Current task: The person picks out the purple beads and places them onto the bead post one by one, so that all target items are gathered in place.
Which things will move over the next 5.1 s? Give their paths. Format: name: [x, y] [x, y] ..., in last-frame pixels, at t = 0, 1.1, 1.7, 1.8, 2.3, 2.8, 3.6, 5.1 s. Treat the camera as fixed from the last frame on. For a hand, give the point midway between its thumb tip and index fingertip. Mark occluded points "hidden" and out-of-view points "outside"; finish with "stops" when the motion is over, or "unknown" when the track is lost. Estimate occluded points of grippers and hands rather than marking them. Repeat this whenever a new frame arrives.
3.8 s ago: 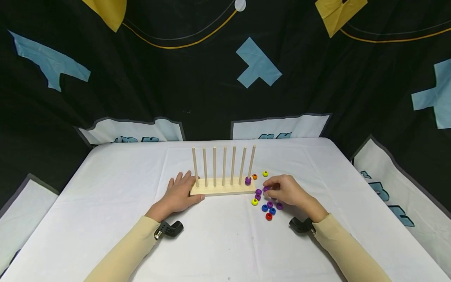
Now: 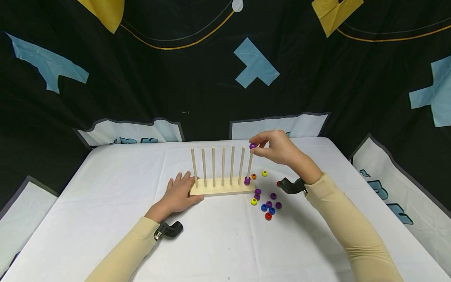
purple bead: [252, 146] [248, 176] stops
right hand: [245, 148] [246, 149] [247, 150] [248, 150] [252, 154] [256, 162] [257, 178] [253, 188]

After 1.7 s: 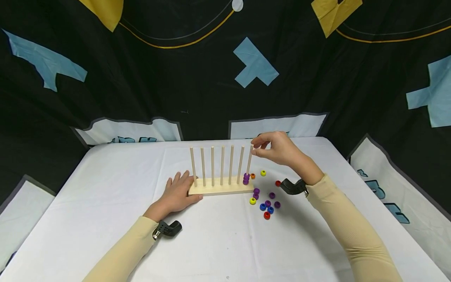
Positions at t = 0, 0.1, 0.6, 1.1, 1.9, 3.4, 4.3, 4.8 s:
right hand: [246, 149] [247, 150] [251, 154] [255, 162] [256, 177] [252, 188] stops

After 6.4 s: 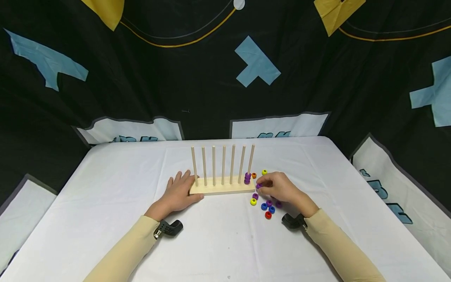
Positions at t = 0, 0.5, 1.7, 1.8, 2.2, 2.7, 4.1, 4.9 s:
purple bead: [259, 186] [262, 176] [260, 149] [260, 147] [258, 144] [255, 141] [253, 147] [249, 172]
right hand: [252, 187] [255, 176] [253, 150] [252, 148] [251, 144] [248, 142] [247, 149] [249, 151]

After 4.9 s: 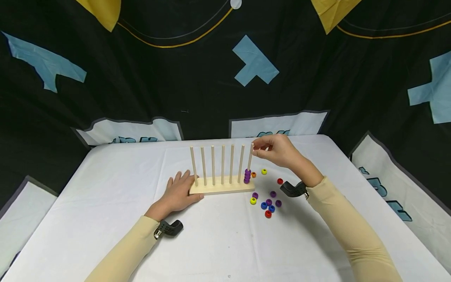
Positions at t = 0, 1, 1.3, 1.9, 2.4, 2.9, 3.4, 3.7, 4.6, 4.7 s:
right hand: [248, 150] [258, 163] [262, 172] [266, 182] [267, 186] [266, 192] [265, 194] [265, 194] [265, 190] [265, 190]

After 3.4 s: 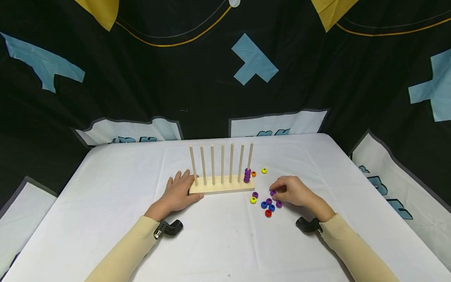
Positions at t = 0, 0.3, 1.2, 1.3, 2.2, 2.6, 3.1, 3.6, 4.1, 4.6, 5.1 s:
purple bead: [273, 193] [273, 192] [273, 189] [272, 188] [270, 186] [269, 177] [264, 163] [260, 149] [256, 139] [253, 140] [252, 140]
right hand: [265, 193] [265, 193] [265, 189] [265, 189] [263, 187] [261, 178] [256, 164] [252, 150] [248, 141] [246, 141] [244, 141]

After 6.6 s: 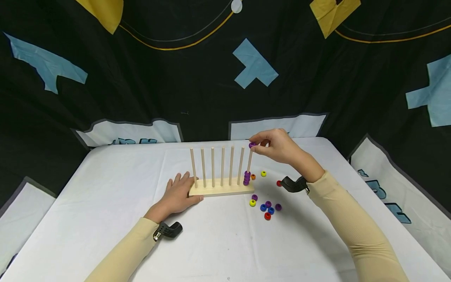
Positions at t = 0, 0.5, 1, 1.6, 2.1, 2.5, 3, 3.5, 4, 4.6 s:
purple bead: [252, 145] [248, 170] stops
right hand: [245, 146] [246, 146] [249, 148] [255, 164] [254, 176] [253, 183] [253, 184] [252, 189] [250, 194] [248, 197]

